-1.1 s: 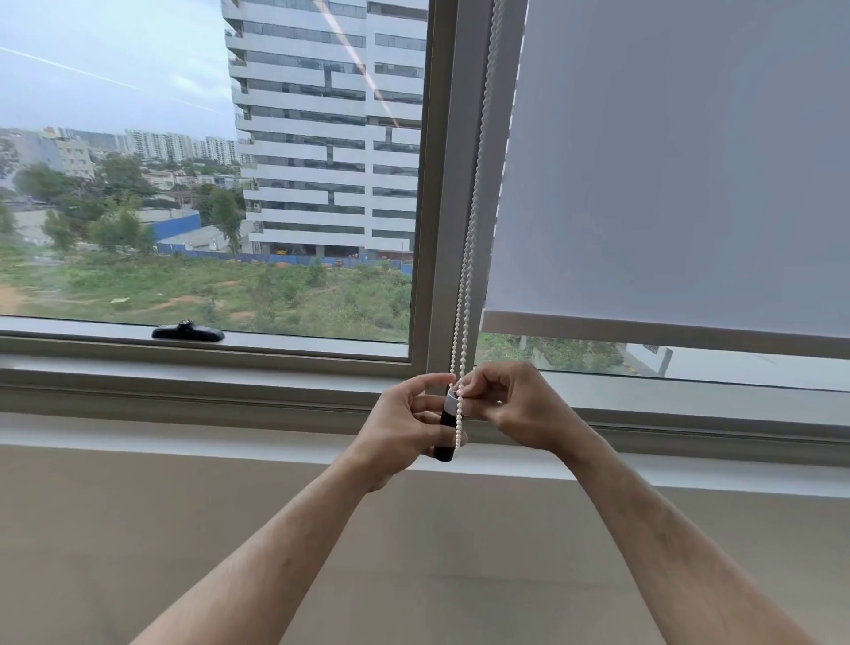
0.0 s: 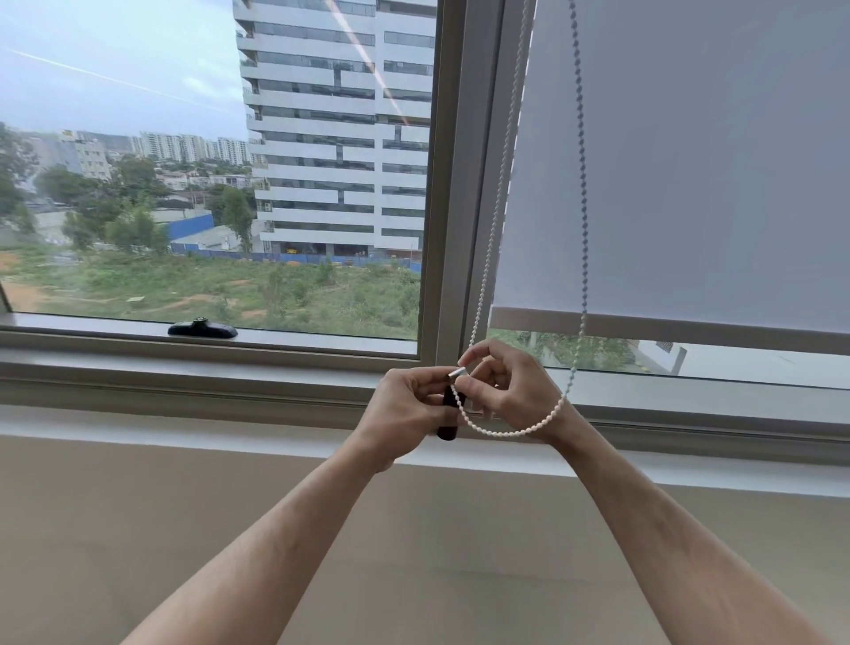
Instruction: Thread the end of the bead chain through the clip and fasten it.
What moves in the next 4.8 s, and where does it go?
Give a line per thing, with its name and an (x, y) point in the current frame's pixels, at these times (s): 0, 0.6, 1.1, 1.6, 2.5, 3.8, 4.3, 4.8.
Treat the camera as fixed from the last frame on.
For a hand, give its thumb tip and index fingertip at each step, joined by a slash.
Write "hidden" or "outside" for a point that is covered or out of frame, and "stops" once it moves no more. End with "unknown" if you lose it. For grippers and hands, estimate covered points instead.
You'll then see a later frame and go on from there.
white bead chain: (483, 293) (461, 289) (434, 283) (456, 287) (462, 289) (467, 296) (471, 316) (473, 321)
black and silver clip: (449, 410) (451, 406) (450, 403) (449, 405) (448, 400) (452, 432) (456, 475) (455, 480)
left hand: (464, 417)/(474, 377) (466, 421)/(464, 367) (467, 418)/(463, 366) (465, 419)/(454, 363) (462, 406)/(444, 379) (466, 440)/(449, 418) (473, 480)/(449, 455) (465, 488)/(447, 467)
right hand: (458, 381)/(463, 370) (464, 385)/(447, 370) (460, 380)/(449, 367) (459, 383)/(448, 370) (460, 382)/(449, 367) (470, 414)/(460, 399) (459, 471)/(468, 427) (457, 478)/(464, 451)

